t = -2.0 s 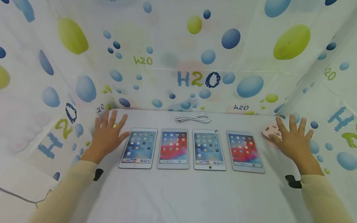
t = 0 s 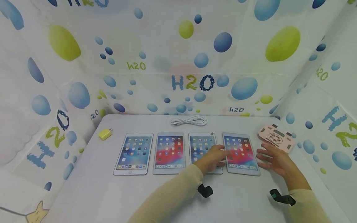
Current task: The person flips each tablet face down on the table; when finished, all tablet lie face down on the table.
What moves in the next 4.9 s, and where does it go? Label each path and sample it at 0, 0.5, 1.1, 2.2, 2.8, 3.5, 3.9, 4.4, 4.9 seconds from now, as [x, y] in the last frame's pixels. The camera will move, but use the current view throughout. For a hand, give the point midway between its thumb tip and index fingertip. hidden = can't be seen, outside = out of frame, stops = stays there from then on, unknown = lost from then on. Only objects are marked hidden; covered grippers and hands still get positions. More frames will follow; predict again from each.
gold tablet with red screen: [240, 153] [241, 153] [244, 148] [237, 144] [244, 150] [241, 151] [238, 153] stops
left hand: [224, 150] [226, 152] [241, 151] [234, 143] [234, 158] [228, 164] [227, 164] [229, 165] [213, 157]
right hand: [258, 144] [258, 144] [251, 139] [238, 145] [246, 148] [245, 150] [242, 151] stops

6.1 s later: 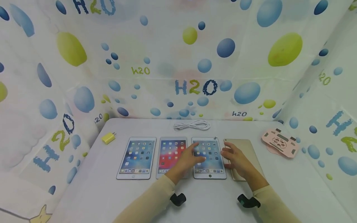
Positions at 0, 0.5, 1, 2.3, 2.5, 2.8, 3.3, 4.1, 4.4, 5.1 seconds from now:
gold tablet with blue screen and sticker: [209, 157] [211, 153] [206, 150] [207, 149] [208, 148] [210, 148] [210, 149] [210, 154] [211, 155] [210, 157]
left hand: [198, 151] [200, 150] [204, 146] [194, 142] [194, 143] [195, 147] [196, 149] [200, 158] [200, 160] [199, 162]
right hand: [218, 147] [218, 143] [212, 143] [212, 143] [216, 145] [219, 145] [214, 150] [212, 158] [213, 160] [211, 163]

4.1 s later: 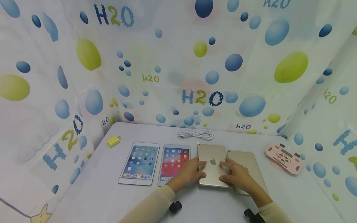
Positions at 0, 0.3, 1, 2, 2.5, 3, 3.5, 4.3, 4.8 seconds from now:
left hand: [202, 168] [203, 170] [201, 172] [192, 168] [165, 161] [163, 160] [161, 158] [161, 159] [168, 162]
right hand: [215, 169] [215, 171] [213, 174] [213, 176] [213, 175] [202, 162] [188, 160] [188, 160] [186, 156]

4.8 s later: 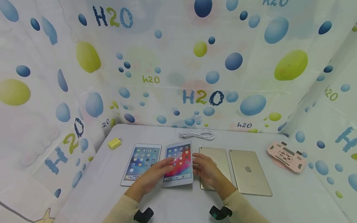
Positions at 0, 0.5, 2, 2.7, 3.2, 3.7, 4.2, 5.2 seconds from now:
gold tablet with red screen: [178, 164] [175, 162] [175, 159] [177, 154] [180, 155] [181, 158] [181, 161] [182, 162]
left hand: [170, 163] [172, 160] [170, 154] [164, 155] [164, 157] [164, 162] [165, 165] [166, 168]
right hand: [188, 156] [183, 154] [169, 153] [173, 160] [177, 161] [178, 166] [178, 168] [178, 171]

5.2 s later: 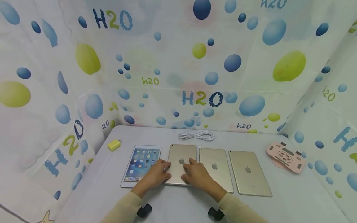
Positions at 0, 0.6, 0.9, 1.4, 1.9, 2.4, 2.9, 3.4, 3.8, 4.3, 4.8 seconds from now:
gold tablet with blue screen: [142, 166] [142, 166] [142, 166] [142, 166] [142, 166] [142, 166] [142, 166] [143, 165] [143, 162] [144, 161] [145, 157]
left hand: [166, 169] [167, 170] [166, 169] [136, 160] [127, 163] [127, 163] [130, 163] [134, 164] [137, 164] [142, 175] [138, 170]
right hand: [178, 172] [180, 173] [180, 175] [176, 171] [155, 157] [152, 157] [153, 155] [156, 154] [153, 152] [149, 154] [147, 155]

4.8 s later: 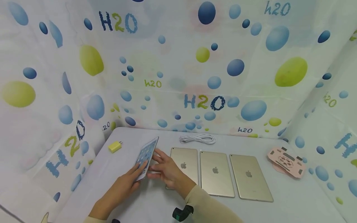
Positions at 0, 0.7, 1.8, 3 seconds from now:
left hand: [139, 172] [136, 163] [129, 170] unknown

